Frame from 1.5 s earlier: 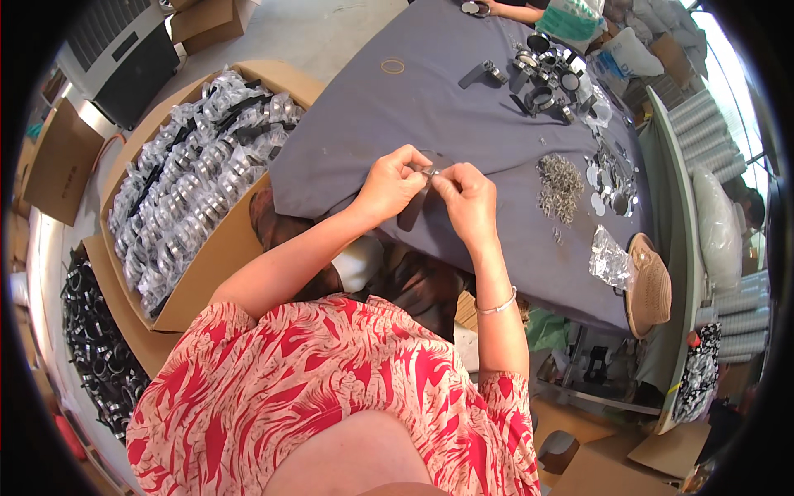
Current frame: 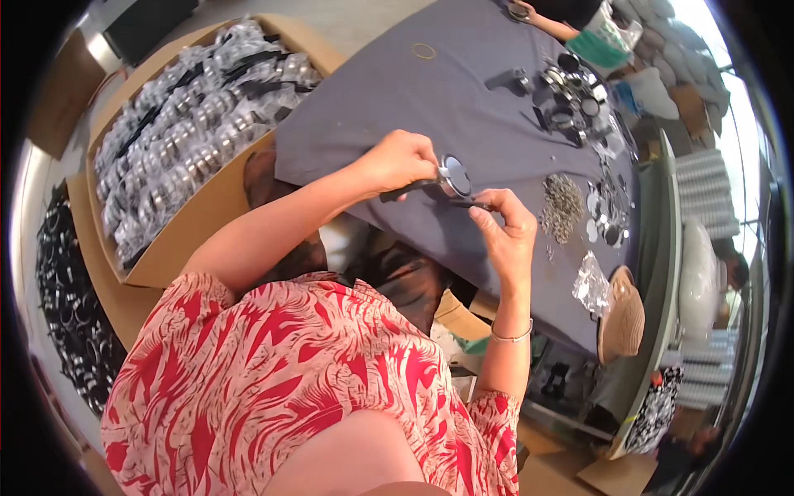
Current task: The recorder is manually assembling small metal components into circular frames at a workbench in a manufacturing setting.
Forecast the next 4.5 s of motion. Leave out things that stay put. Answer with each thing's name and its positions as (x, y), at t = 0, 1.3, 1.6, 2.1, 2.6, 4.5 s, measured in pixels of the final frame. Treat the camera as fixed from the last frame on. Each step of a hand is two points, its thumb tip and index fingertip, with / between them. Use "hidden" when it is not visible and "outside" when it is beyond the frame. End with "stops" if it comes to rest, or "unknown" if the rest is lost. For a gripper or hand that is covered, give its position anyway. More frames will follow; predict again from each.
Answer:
black and chrome ring assembly with lid: (449, 177) (442, 170) (530, 88) hidden hidden hidden
small flat black tool: (469, 205) (493, 181) (479, 184) (498, 187) hidden hidden
left hand: (433, 170)/(429, 170) (430, 164)/(427, 153) (523, 96)/(518, 89) (443, 74)/(445, 58) (84, 265)/(76, 263) (130, 352)/(121, 352)
right hand: (474, 210)/(482, 203) (491, 186)/(495, 185) (483, 190)/(489, 194) (495, 187)/(502, 177) (487, 171)/(489, 166) (505, 91)/(502, 78)

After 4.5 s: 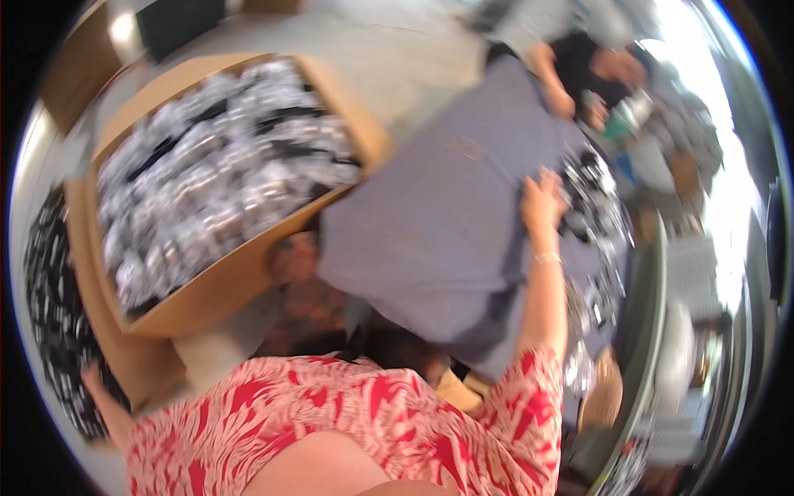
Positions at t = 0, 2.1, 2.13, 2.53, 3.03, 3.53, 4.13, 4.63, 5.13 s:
bunch of black ring frames: hidden (66, 357) (65, 357) (65, 202) (475, 106) (494, 146) (492, 169) (505, 169) (505, 169)
left hand: (122, 354)/(112, 348) (74, 347)/(67, 363) (73, 348)/(66, 363) (61, 227)/(40, 228) (471, 115)/(473, 68) (501, 152)/(491, 132) (515, 163)/(523, 145) (444, 232)/(449, 221) (452, 248)/(453, 241)
right hand: (537, 195)/(538, 181) (503, 235)/(509, 228) (503, 235)/(509, 227) (518, 234)/(520, 224) (485, 249)/(488, 240) (474, 251)/(476, 243) (475, 250)/(477, 243) (504, 248)/(504, 241) (502, 202)/(508, 210)

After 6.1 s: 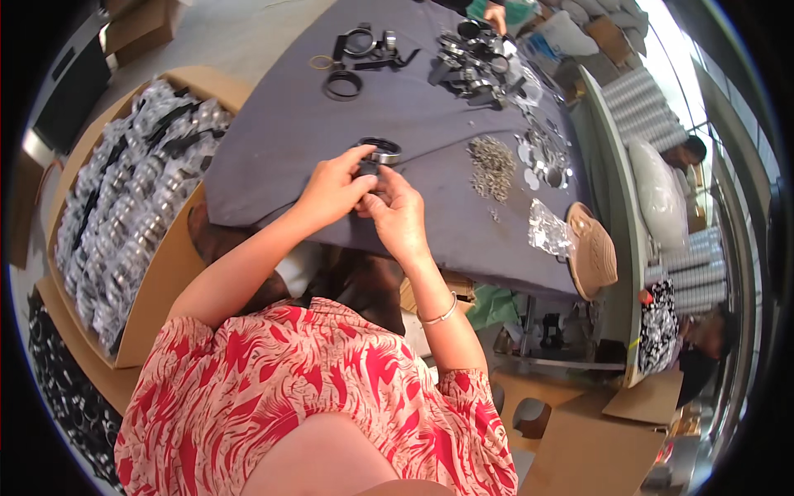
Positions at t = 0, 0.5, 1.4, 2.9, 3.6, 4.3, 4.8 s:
round metal lid: hidden hidden (530, 210) (363, 151) stops
left hand: (369, 179)/(373, 151) (367, 191)/(365, 155) (363, 187)/(363, 155) (372, 190)/(371, 149) (361, 168)/(366, 160) stops
right hand: (369, 191)/(378, 165) (545, 178)/(549, 178) (526, 206)/(524, 207) (383, 164)/(383, 159) (412, 174)/(413, 167) (495, 208)/(497, 205) (499, 201)/(498, 197)

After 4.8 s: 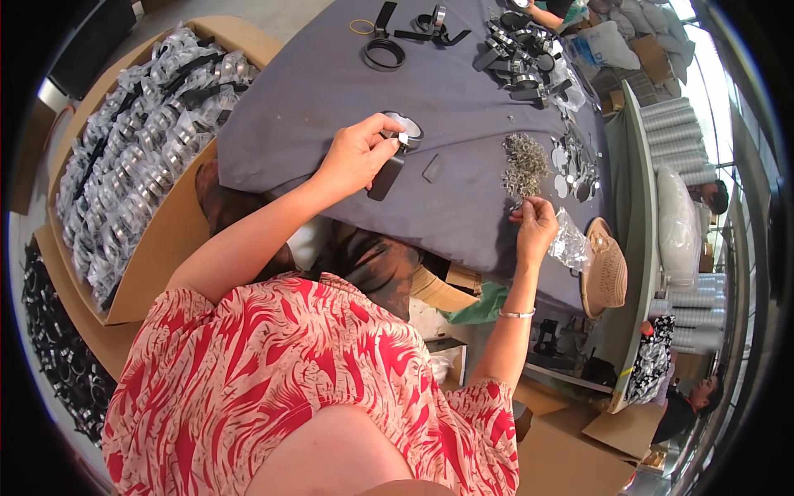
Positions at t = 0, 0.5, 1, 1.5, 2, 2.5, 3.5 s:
right hand: (524, 200)/(524, 196) (526, 192)/(526, 193) (418, 147)/(421, 143) (418, 146)/(421, 145) (500, 188)/(503, 186) (523, 213)/(521, 215) (419, 144)/(419, 144)

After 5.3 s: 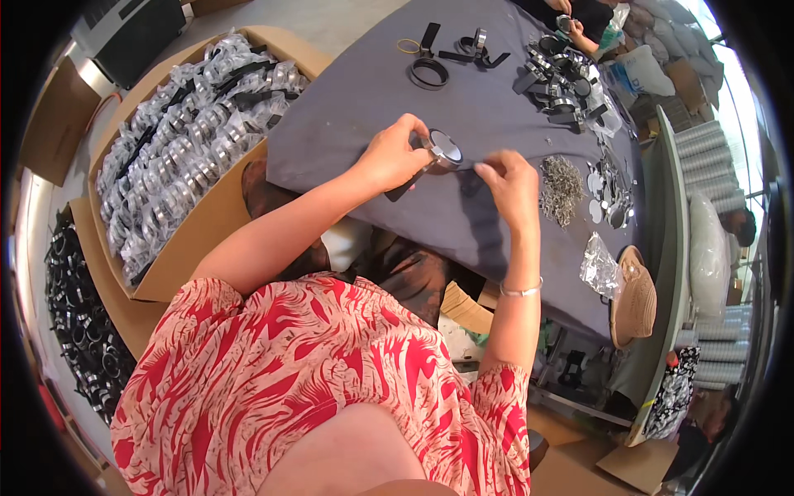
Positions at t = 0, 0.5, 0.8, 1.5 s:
small flat black tool: hidden (478, 179) (463, 174) (438, 157)
right hand: (463, 171)/(475, 163) (474, 186)/(481, 170) (459, 178)/(465, 172) (435, 162)/(442, 149)

